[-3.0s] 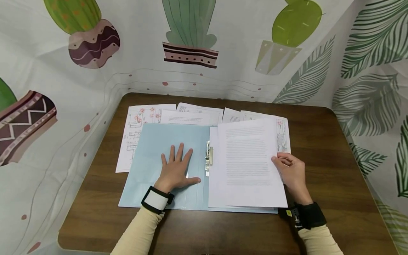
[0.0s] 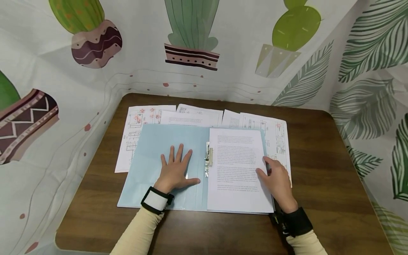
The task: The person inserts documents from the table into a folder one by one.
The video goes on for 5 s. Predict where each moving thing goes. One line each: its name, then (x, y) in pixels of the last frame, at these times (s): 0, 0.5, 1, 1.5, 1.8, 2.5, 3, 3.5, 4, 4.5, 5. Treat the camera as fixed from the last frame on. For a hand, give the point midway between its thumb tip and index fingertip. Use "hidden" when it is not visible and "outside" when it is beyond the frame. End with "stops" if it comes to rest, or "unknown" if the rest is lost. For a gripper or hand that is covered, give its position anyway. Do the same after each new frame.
right hand: (258, 163) (248, 168) (248, 170) (247, 170) (247, 170) (266, 149) (283, 131) (286, 129) (286, 124) (282, 124) (281, 126)

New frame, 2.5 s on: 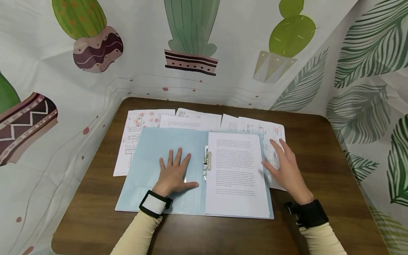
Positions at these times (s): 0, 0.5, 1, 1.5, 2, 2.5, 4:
right hand: (264, 152) (281, 134) (283, 133) (284, 128) (280, 128) (279, 130) (270, 136)

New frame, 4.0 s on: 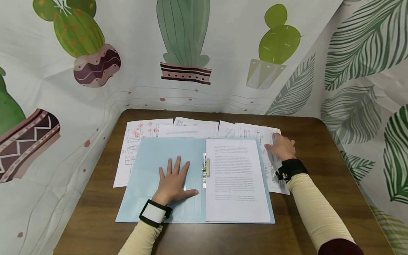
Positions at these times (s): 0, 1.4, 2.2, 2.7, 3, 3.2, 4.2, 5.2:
technical drawing sheet with a red corner stamp: (267, 156) (267, 155) (267, 156) (267, 154) (268, 153) (269, 151) (279, 146) (304, 127)
right hand: (267, 140) (278, 137) (276, 140) (278, 138) (281, 134) (285, 130) (298, 122) (335, 107)

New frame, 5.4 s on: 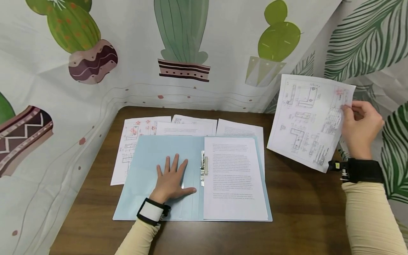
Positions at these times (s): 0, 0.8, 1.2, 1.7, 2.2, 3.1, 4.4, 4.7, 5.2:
technical drawing sheet with a red corner stamp: (310, 121) (310, 119) (296, 132) (273, 150) (263, 159) (248, 169) (237, 174) stops
right hand: (343, 103) (342, 104) (324, 113) (296, 130) (283, 139) (265, 148) (254, 152) (252, 152) (250, 152)

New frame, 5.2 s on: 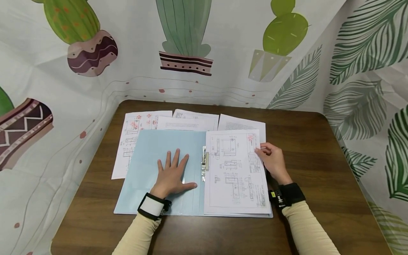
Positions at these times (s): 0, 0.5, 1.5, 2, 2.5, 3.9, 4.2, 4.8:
right hand: (252, 148) (252, 148) (251, 149) (251, 150) (250, 149) (241, 154) stops

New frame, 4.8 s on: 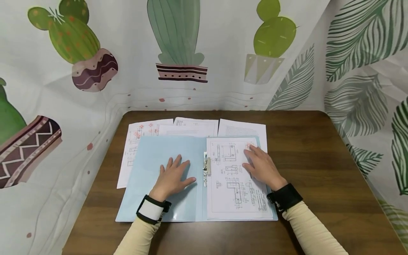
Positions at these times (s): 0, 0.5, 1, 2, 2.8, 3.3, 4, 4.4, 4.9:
left hand: (188, 170) (164, 140) (137, 125) (128, 132) (130, 132) (132, 134) (133, 134) (127, 134) (124, 133)
right hand: (241, 157) (244, 156) (246, 158) (249, 160) (253, 162) stops

